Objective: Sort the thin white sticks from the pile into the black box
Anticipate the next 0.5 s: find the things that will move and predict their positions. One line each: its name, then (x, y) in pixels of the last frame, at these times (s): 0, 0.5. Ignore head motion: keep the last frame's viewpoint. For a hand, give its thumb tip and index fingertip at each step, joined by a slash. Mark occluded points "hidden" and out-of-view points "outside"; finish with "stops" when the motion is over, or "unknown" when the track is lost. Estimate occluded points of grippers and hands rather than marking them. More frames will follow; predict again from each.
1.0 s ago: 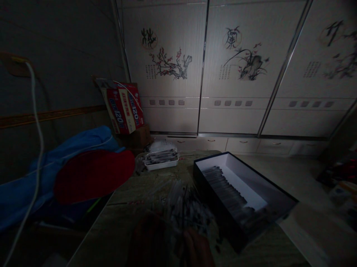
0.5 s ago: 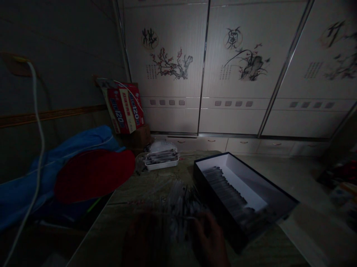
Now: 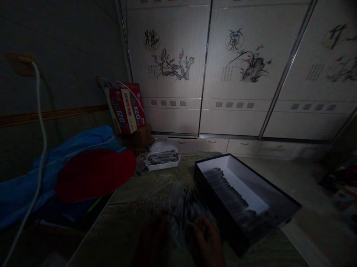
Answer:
left hand: (163, 221)/(166, 216) (155, 215)/(157, 218)
right hand: (195, 223)/(194, 227) (201, 217)/(201, 210)

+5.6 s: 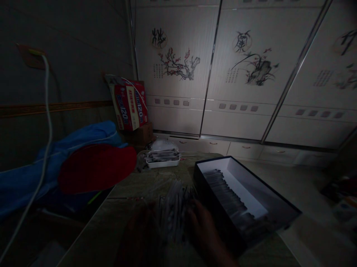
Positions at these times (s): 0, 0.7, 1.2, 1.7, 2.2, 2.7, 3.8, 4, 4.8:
thin white stick: hidden (167, 229) (165, 225) (166, 223) (167, 224) (167, 224) (141, 210) hidden hidden
left hand: (151, 208)/(155, 204) (153, 213)/(156, 214) (154, 212)/(157, 216) (154, 214)/(156, 217) (154, 213)/(156, 218) (154, 214)/(156, 218) (135, 214)/(135, 207) unknown
right hand: (189, 211)/(187, 205) (175, 235)/(173, 247) (180, 228)/(176, 247) (178, 234)/(175, 237) (179, 235)/(176, 236) (178, 236)/(176, 236) (194, 217)/(192, 224) (203, 211)/(200, 217) (195, 219)/(192, 214)

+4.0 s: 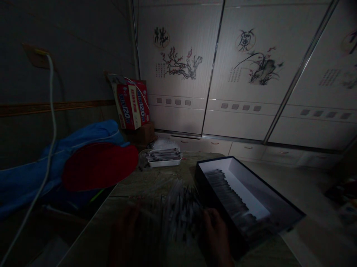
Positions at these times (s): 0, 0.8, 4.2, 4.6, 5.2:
right hand: (204, 211)/(201, 216) (196, 219)/(193, 213) unknown

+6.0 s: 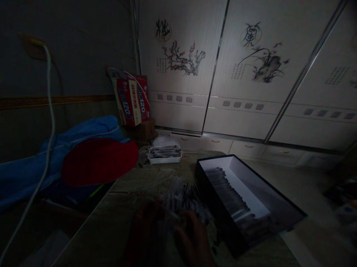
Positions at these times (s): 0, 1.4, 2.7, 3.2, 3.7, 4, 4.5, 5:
right hand: (179, 225)/(178, 222) (180, 225)/(177, 227) (180, 222)/(177, 224) (182, 222)/(180, 226) (198, 208)/(197, 216) (200, 207)/(197, 211) (206, 208)/(200, 206) (238, 223)/(225, 220)

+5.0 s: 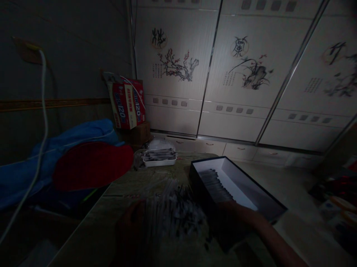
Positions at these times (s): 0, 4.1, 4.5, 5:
right hand: (228, 220)/(216, 218) (175, 229)/(174, 222) (176, 227)/(175, 223) (177, 227)/(176, 222)

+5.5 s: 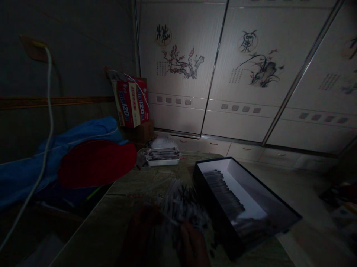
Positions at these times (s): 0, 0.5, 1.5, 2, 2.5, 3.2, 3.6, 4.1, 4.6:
right hand: (182, 236)/(180, 226) (181, 235)/(181, 225) (182, 229)/(178, 229) (181, 227)/(179, 233) (201, 213)/(198, 219) (204, 212)/(203, 207) (222, 204)/(217, 202) unknown

